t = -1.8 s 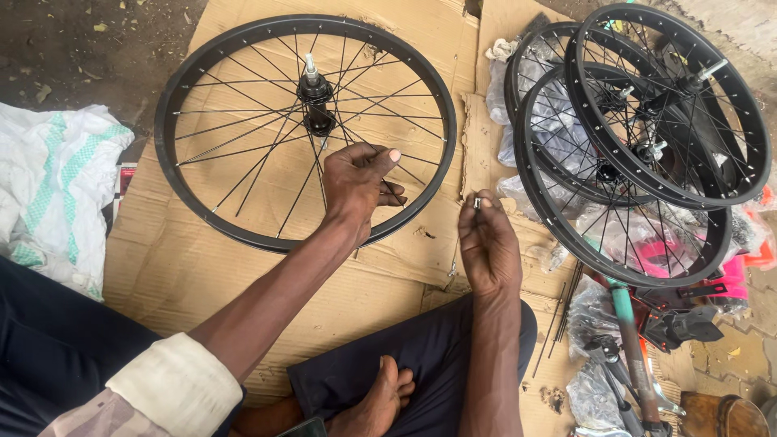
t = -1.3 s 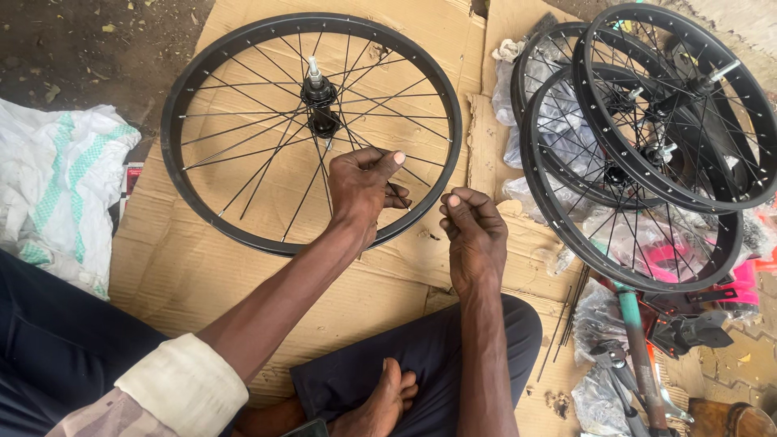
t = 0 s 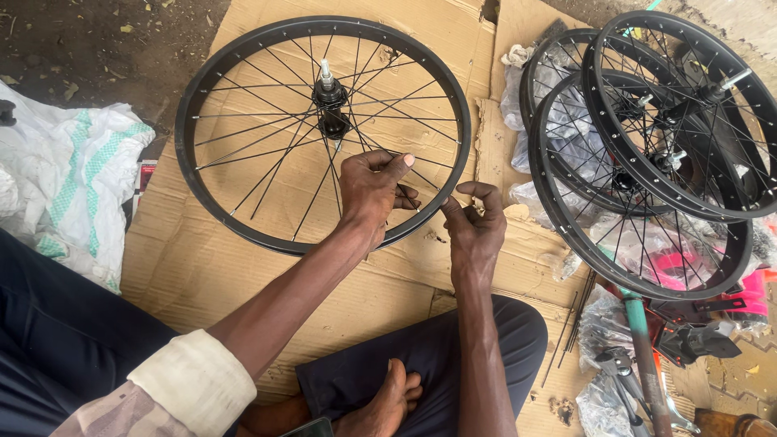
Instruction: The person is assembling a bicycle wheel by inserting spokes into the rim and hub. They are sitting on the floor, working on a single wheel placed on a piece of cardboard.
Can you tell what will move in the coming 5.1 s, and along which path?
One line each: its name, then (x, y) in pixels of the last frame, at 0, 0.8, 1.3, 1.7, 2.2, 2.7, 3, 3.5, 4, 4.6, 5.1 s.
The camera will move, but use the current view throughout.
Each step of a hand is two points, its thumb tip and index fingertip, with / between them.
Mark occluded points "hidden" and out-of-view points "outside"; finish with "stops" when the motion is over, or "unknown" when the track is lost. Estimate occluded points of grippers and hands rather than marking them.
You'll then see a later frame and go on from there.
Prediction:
small silver spoke nipple: hidden hidden hidden hidden hidden (478, 217) (470, 211) (457, 200) (440, 187) (437, 194) (438, 198)
left hand: (412, 157)/(412, 166) (440, 190)/(447, 167) (449, 185)/(458, 155) (445, 181)/(453, 159) (451, 191)/(457, 158) (452, 173)/(457, 151) (461, 155)/(467, 142) (444, 184)/(441, 186) (445, 174)/(442, 172) (438, 182)/(430, 188) (440, 185)/(430, 191)
right hand: (443, 198)/(457, 196) (451, 192)/(450, 191) (454, 200)/(459, 194) (453, 205)/(461, 194) (495, 246)/(497, 245) (480, 224)/(477, 221) (460, 208)/(460, 200) (456, 197)/(465, 199) (446, 200)/(454, 203) (442, 202)/(450, 205) (444, 208)/(448, 203)

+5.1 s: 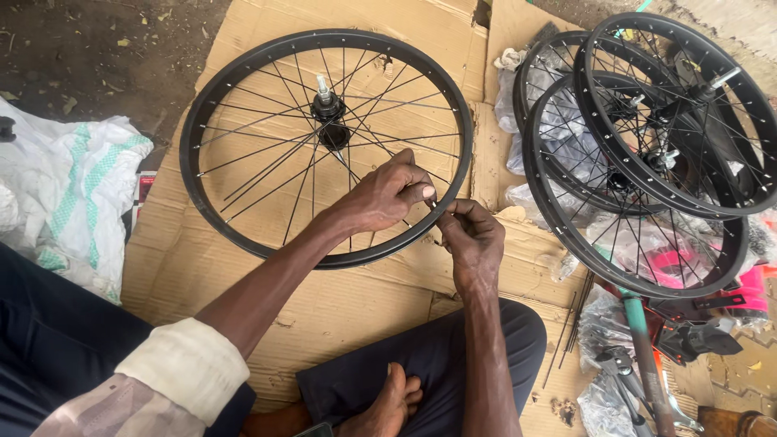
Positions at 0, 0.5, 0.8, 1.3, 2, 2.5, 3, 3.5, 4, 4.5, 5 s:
black partly laced bicycle wheel: (327, 147) (327, 146) (329, 145) (328, 141) (332, 141) (346, 122) (350, 112) (338, 114) stops
small silver spoke nipple: (432, 204) (433, 201) hidden hidden hidden (432, 166) (424, 145) (415, 148) (419, 143) stops
left hand: (434, 191)/(425, 197) (434, 190)/(427, 196) (430, 205)/(422, 203) (432, 193)/(424, 194) (430, 185)/(426, 182) (291, 8)/(289, 0) (331, 21)/(335, 23) (340, 34)/(329, 28) (325, 14)/(325, 27) (331, 3)/(326, 13) (374, 16)/(359, 25)
right hand: (439, 213)/(442, 209) (441, 210)/(444, 205) (436, 211)/(443, 207) (432, 206)/(438, 203) (433, 206)/(439, 196) (433, 175)/(434, 172) (428, 152)/(430, 148) (419, 155)/(420, 151) (424, 148)/(426, 146) (424, 146)/(425, 144) (426, 143)/(426, 139)

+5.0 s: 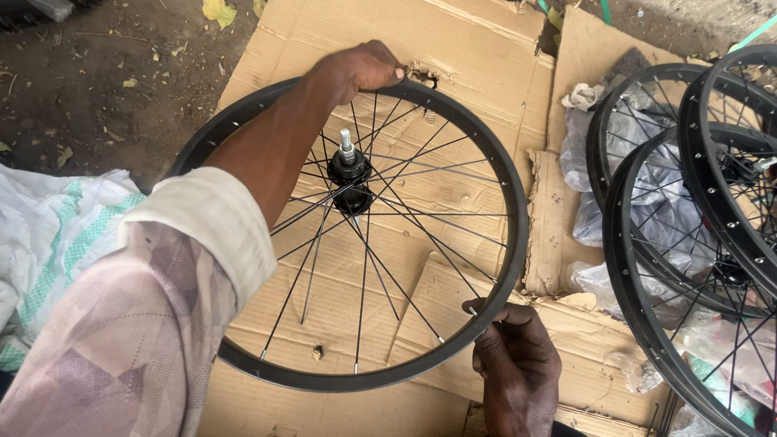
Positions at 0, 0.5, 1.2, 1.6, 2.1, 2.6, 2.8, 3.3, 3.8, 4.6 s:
black partly laced bicycle wheel: (347, 228) (342, 233) (349, 234) (346, 228) (317, 275) (307, 301) stops
small silver spoke nipple: (472, 311) (475, 318) (483, 319) (481, 311) (467, 351) (462, 375) (461, 381) hidden hidden hidden
left hand: (409, 74)/(386, 84) (412, 87)/(410, 81) (454, 118)/(459, 112) (457, 108)/(459, 107) (460, 305)/(462, 289) (469, 379)/(458, 372) (470, 389)/(460, 376) (465, 400)/(468, 368) (483, 396)/(497, 322) (470, 372)/(491, 322)
right hand: (483, 322)/(484, 313) (483, 329)/(484, 322) (490, 332)/(492, 323) (487, 325)/(491, 316) (471, 371)/(472, 359) (476, 395)/(477, 386) (476, 400)/(477, 390) (474, 401)/(479, 392) (476, 405)/(480, 397) (471, 420)/(482, 402)

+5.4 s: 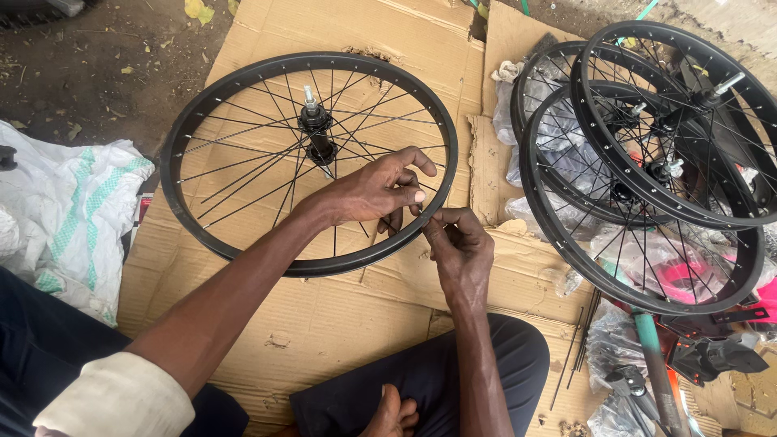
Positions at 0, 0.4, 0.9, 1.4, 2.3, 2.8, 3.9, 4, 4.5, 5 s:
black partly laced bicycle wheel: (310, 163) (309, 160) (306, 161) (307, 161) (306, 162) (305, 162) (312, 170) (317, 170) (319, 178) (322, 178)
left hand: (422, 193)/(431, 175) (423, 194)/(431, 177) (422, 196)/(426, 181) (419, 210)/(430, 183) (416, 200)/(433, 174) (420, 202)/(437, 171) (281, 162)/(282, 136) (277, 167)/(280, 150) (278, 151)/(272, 154) (316, 183)/(306, 181)
right hand: (425, 219)/(428, 220) (426, 218)/(428, 218) (423, 221)/(427, 218) (426, 220)/(427, 216) (421, 222)/(425, 216) (423, 219)/(426, 215) (457, 244)/(452, 227) (464, 241)/(461, 228) (462, 238)/(462, 229) (416, 245)/(416, 259)

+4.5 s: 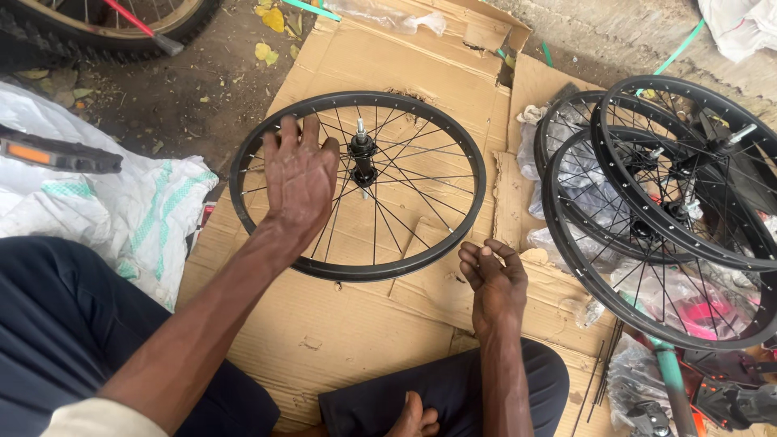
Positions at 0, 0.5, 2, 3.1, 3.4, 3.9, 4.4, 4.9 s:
black partly laced bicycle wheel: (357, 185) (359, 186) (351, 183) (329, 176) (324, 171) (321, 172) (331, 178) (333, 174)
left hand: (324, 157)/(317, 160) (351, 193)/(342, 190) (414, 241)/(397, 233) (408, 239)/(390, 241) (400, 237)/(388, 239) (392, 238)/(383, 239) (330, 219)/(316, 202) (343, 208)/(343, 198)
right hand: (487, 251)/(487, 244) (444, 251)/(443, 266) (458, 245)/(457, 252) (440, 240)/(438, 254) (436, 239)/(435, 251) (434, 237)/(433, 251) (425, 249)/(423, 260) (421, 247)/(420, 257)

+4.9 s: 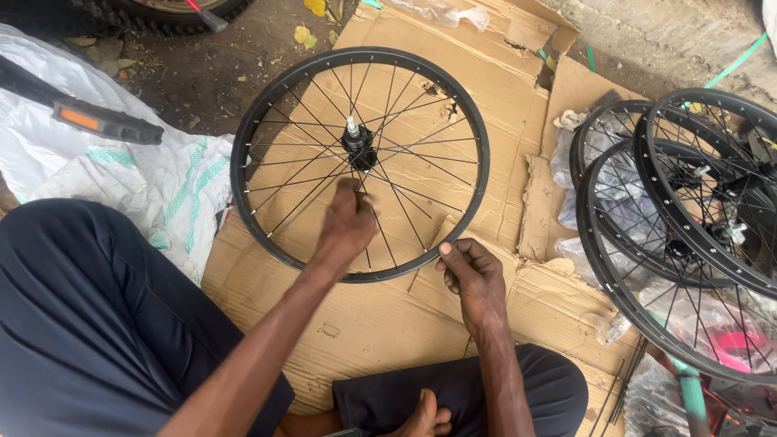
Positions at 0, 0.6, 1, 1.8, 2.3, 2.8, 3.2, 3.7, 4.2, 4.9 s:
small silver spoke nipple: hidden hidden hidden hidden hidden (487, 232) (474, 233) (463, 228) (463, 230) hidden
left hand: (367, 199)/(368, 189) (354, 184)/(364, 170) (371, 169)/(366, 161) (420, 243)/(448, 227) (456, 228)/(448, 236) (460, 215)/(459, 209) (452, 221)/(458, 213) (449, 221)/(458, 215) (450, 224)/(457, 218) (462, 223)/(471, 198)
right hand: (444, 246)/(442, 257) (454, 238)/(451, 247) (448, 240)/(446, 249) (463, 238)/(461, 247) (468, 242)/(463, 247) (488, 235)/(487, 225) (471, 236)/(478, 236) (472, 236)/(481, 235) (471, 238)/(479, 236) (466, 239)/(470, 232)

